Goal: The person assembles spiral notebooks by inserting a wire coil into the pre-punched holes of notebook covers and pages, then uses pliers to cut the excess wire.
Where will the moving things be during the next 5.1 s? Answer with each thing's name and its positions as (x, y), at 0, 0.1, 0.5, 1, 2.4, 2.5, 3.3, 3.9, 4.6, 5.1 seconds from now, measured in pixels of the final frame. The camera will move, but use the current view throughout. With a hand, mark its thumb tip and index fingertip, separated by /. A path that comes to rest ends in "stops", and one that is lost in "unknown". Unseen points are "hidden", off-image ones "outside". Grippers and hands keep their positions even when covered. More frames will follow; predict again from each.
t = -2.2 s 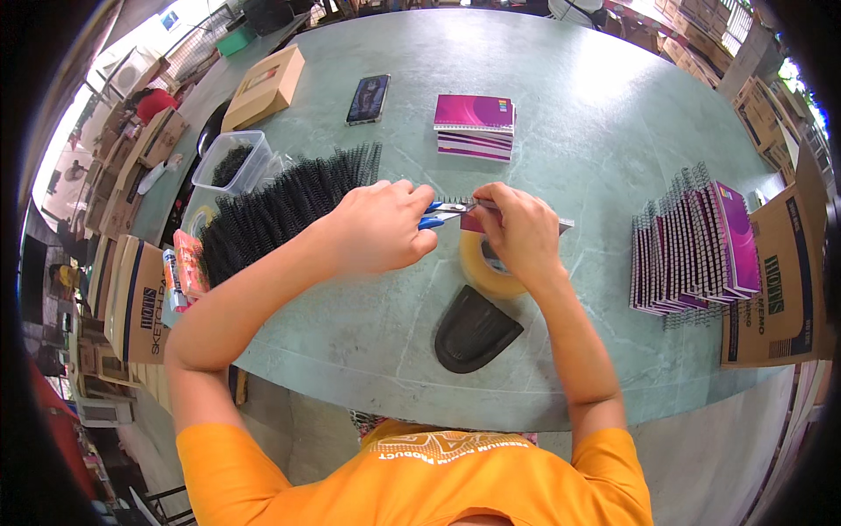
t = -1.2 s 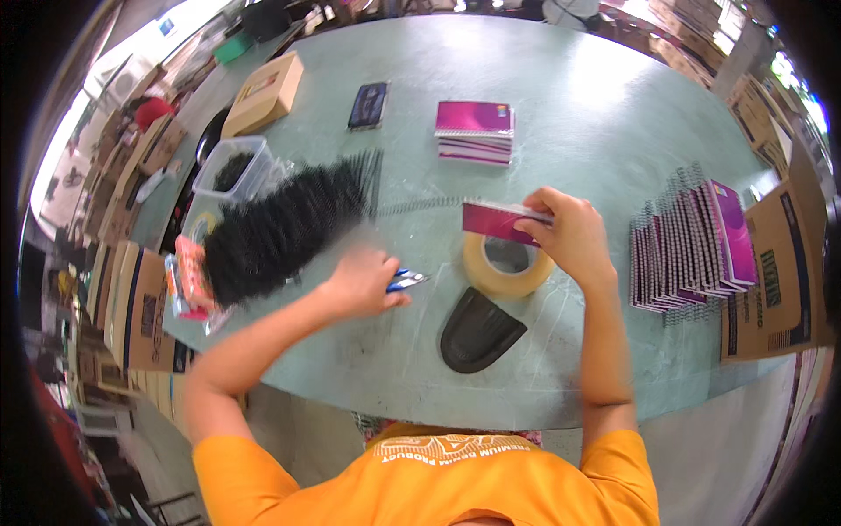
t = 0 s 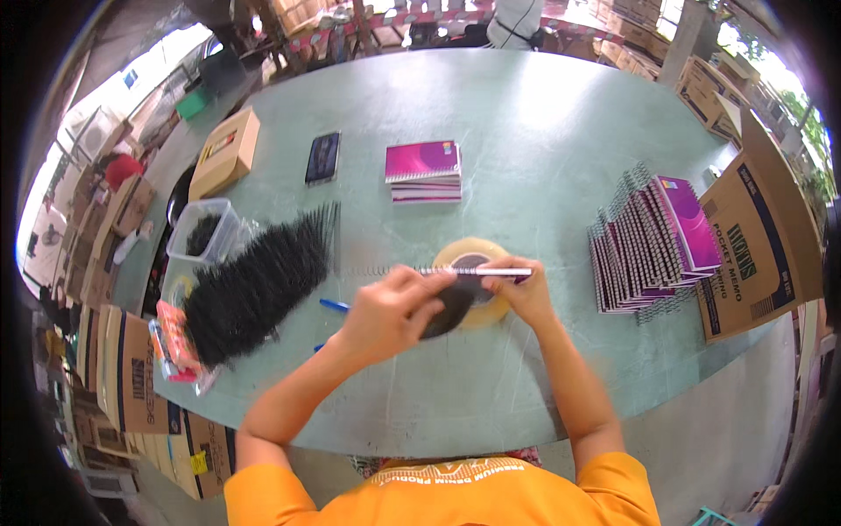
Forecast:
black rubber pad: (447, 308) (426, 255) (462, 270) (472, 365) (453, 363) stops
purple pocket notebook: (481, 276) (488, 271) (497, 275) (475, 275) (480, 270) (478, 273) (687, 216) stops
purple pocket notebook: (422, 159) (422, 159) (422, 159) (422, 159) (422, 159) (422, 159) (422, 159) (429, 152) (453, 189) (480, 257)
black spiral wire coil: (420, 271) (423, 271) (437, 271) (455, 270) (475, 259) (473, 265) (663, 205) hidden hidden hidden
black spiral wire coil: hidden hidden hidden hidden hidden hidden hidden hidden (361, 201) (384, 230)
left hand: (424, 292)/(434, 258) (412, 258)/(407, 215) (440, 275)/(457, 241) (471, 350)/(474, 316) (447, 275)/(452, 259) (432, 279)/(437, 261) (476, 295)/(489, 265) (389, 305)/(389, 288) (376, 218)/(361, 211) (384, 242)/(370, 234)
right hand: (479, 277)/(479, 266) (478, 280)/(479, 265) (477, 283)/(475, 266) (481, 278)/(473, 263) (482, 278)/(481, 268) (481, 280)/(480, 267) (664, 241)/(677, 214) (426, 177)/(420, 164) (470, 185)/(458, 180) (484, 258)/(467, 241)

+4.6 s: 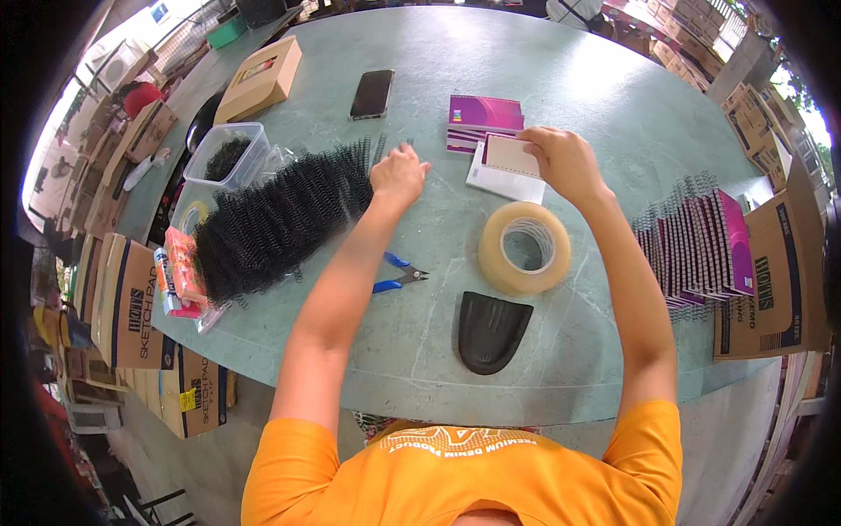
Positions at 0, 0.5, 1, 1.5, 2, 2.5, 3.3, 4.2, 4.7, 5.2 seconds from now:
purple pocket notebook: (515, 153) (536, 228) (540, 160) (538, 164) (574, 151) (543, 234) (526, 234) (532, 234) (514, 233) (494, 244)
purple notebook cover with pages: hidden hidden hidden (518, 180) (543, 182) (538, 176) stops
black spiral wire coil: (406, 147) (430, 181) (436, 187) (439, 199) (449, 191) (457, 221) (438, 241) (472, 228) (476, 216) (465, 216)
left hand: (420, 167)/(404, 158) (427, 194)/(413, 183) (433, 200)/(420, 191) (448, 214)/(444, 204) (450, 203)/(451, 205) (456, 232)/(454, 215) (421, 206)/(401, 210) (479, 230)/(475, 216) (472, 231)/(467, 224) (479, 228)/(467, 219)
right hand: (533, 151)/(521, 144) (537, 229)/(524, 209) (526, 162)/(526, 148) (522, 173)/(528, 165) (561, 139)/(560, 130) (519, 231)/(520, 225) (499, 232)/(508, 225) (485, 230)/(506, 227) (497, 225)/(493, 211) (515, 218)/(511, 215)

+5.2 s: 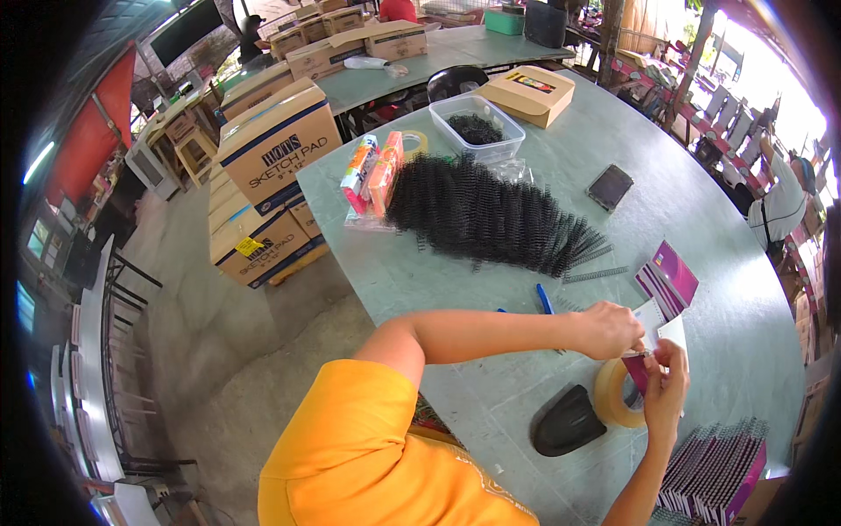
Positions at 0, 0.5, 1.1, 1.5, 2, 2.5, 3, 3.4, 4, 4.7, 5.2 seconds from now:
black rubber pad: (566, 422) (564, 440) (602, 377) (641, 330) (650, 338) (652, 360) (557, 416) stops
purple pocket notebook: (640, 368) (650, 378) (640, 372) (639, 378) (635, 387) (644, 395) (653, 390) (647, 395) (635, 387) (755, 450) (750, 479)
black spiral wire coil: (629, 335) (622, 329) (610, 326) (632, 354) (633, 368) (646, 389) (655, 383) (649, 384) (638, 353) (758, 471) hidden
left hand: (631, 350)/(628, 338) (572, 438)/(581, 409) (603, 365)/(633, 361) (633, 316)/(664, 298) (645, 325)/(681, 312) (652, 351)/(679, 332) (642, 381)/(666, 366) (650, 395)/(664, 379) (648, 416)/(659, 413) (640, 469)/(680, 446) (622, 397)/(630, 384)
right hand: (656, 363)/(657, 359) (657, 385)/(660, 386) (642, 380)/(646, 372) (638, 384)/(645, 374) (626, 391)/(638, 376) (631, 391)/(641, 372) (651, 400)/(661, 380) (643, 406)/(652, 397) (634, 409)/(640, 404) (755, 447)/(765, 440) unknown

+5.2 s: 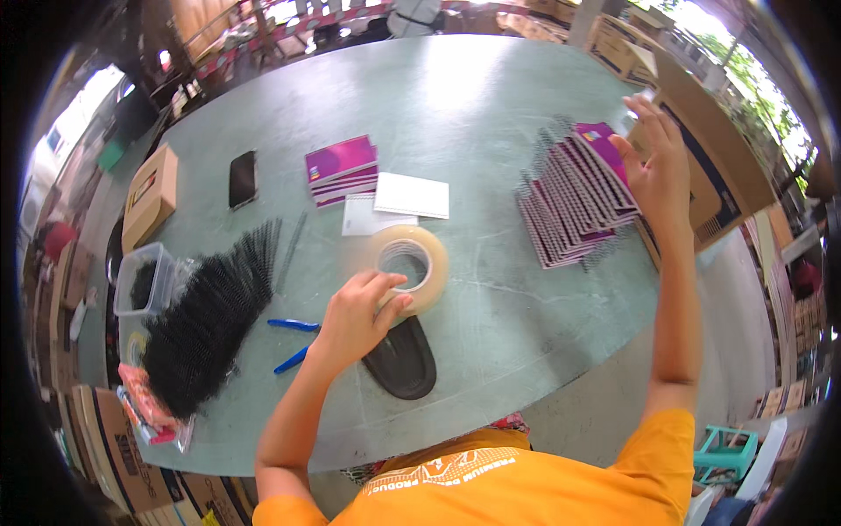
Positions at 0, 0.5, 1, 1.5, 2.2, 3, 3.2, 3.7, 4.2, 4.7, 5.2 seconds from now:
purple notebook cover with pages: (411, 196) (398, 197) (379, 171) (317, 191) (372, 198) (402, 270) (402, 265) (382, 275) (386, 250) stops
white punched notebook pages: (369, 217) (369, 217) (369, 217) (381, 216) (381, 190) (401, 260) (401, 257) hidden hidden hidden hidden
black spiral wire coil: (290, 252) (290, 252) (290, 252) (290, 252) (290, 252) (290, 252) (290, 252) (290, 252) (294, 228) (333, 254) (330, 248)
left hand: (403, 300)/(397, 282) (339, 252)/(331, 240) (358, 177)/(356, 167) (302, 221)/(300, 215) (368, 229)/(354, 212) (404, 288)/(390, 264) (404, 287)/(390, 265) (402, 291)/(399, 273) (336, 232)/(336, 226) (347, 260)/(350, 259) (356, 259)/(349, 241)
right hand: (612, 136)/(621, 108) (410, 217)/(404, 198) (427, 159)/(437, 147) (400, 225)/(399, 200) (393, 206)/(398, 171) (408, 278)/(418, 259) (416, 270)/(425, 248) (397, 287)/(385, 253) (402, 252)/(396, 244) (383, 250)/(376, 242) (382, 252)/(373, 242)

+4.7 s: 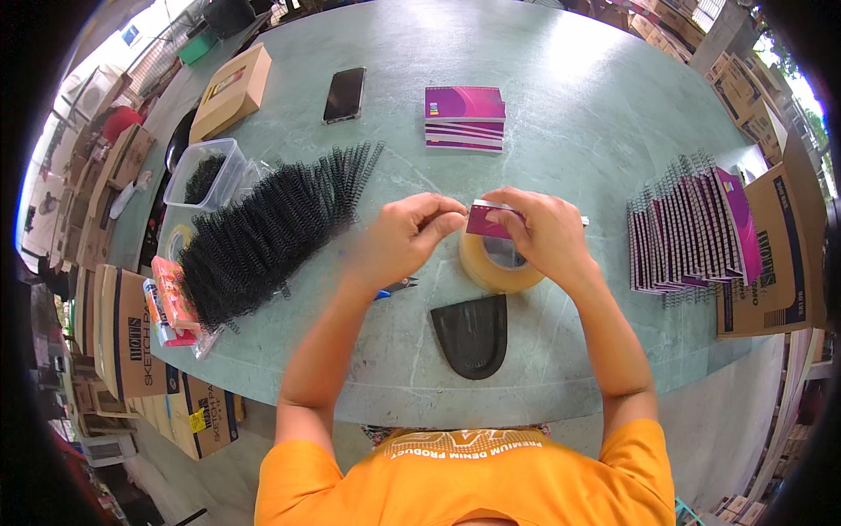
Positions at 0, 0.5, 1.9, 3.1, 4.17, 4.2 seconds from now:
blue-handled cutting pliers: (392, 287) (392, 287) (433, 229) (475, 193) (425, 235) (411, 245)
black spiral wire coil: (447, 205) (446, 198) (447, 186) (480, 183) (448, 182) (446, 180)
left hand: (456, 214)/(457, 214) (466, 217)/(462, 194) (396, 255)/(399, 228) (437, 211)/(419, 191) (408, 263)/(387, 239) (401, 273)/(380, 247)
right hand: (496, 217)/(491, 205) (494, 218)/(488, 204) (486, 193)/(504, 193) (484, 202)/(500, 199) (506, 210)/(515, 194) (512, 210)/(521, 193)

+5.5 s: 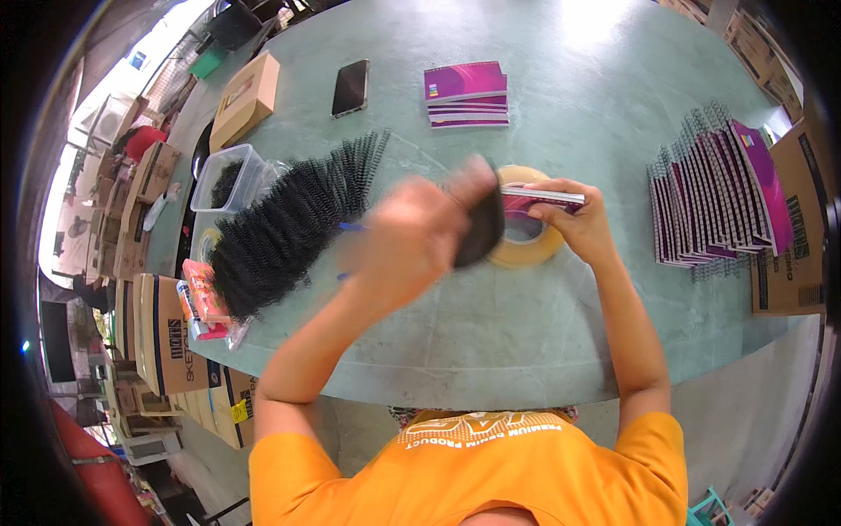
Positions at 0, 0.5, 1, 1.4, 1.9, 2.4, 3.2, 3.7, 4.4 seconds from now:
black rubber pad: (478, 216) (479, 197) (497, 316) (490, 308) (490, 308) (490, 308) (495, 313) (478, 318) (484, 215)
purple notebook cover with pages: (532, 201) (542, 204) (518, 205) (509, 218) (507, 209) (508, 210) (512, 205) (511, 206) (534, 204)
black spiral wire coil: (434, 164) (439, 175) (446, 188) (490, 205) (468, 198) (471, 202) (447, 195) (446, 200) (456, 180)
left hand: (447, 225)/(474, 181) (457, 223)/(484, 176) (492, 288)/(504, 261) (479, 214)/(482, 196) (476, 201)/(468, 185) (489, 205)/(473, 188) (487, 306)/(486, 259) (472, 317)/(470, 275) (454, 207)/(458, 164)
right hand: (528, 212)/(522, 189) (527, 216)/(522, 194) (536, 207)/(534, 173) (531, 213)/(524, 201) (508, 198)/(514, 189) (502, 209)/(510, 197) (516, 202)/(519, 188) (518, 201)/(522, 196) (541, 210)/(535, 191)

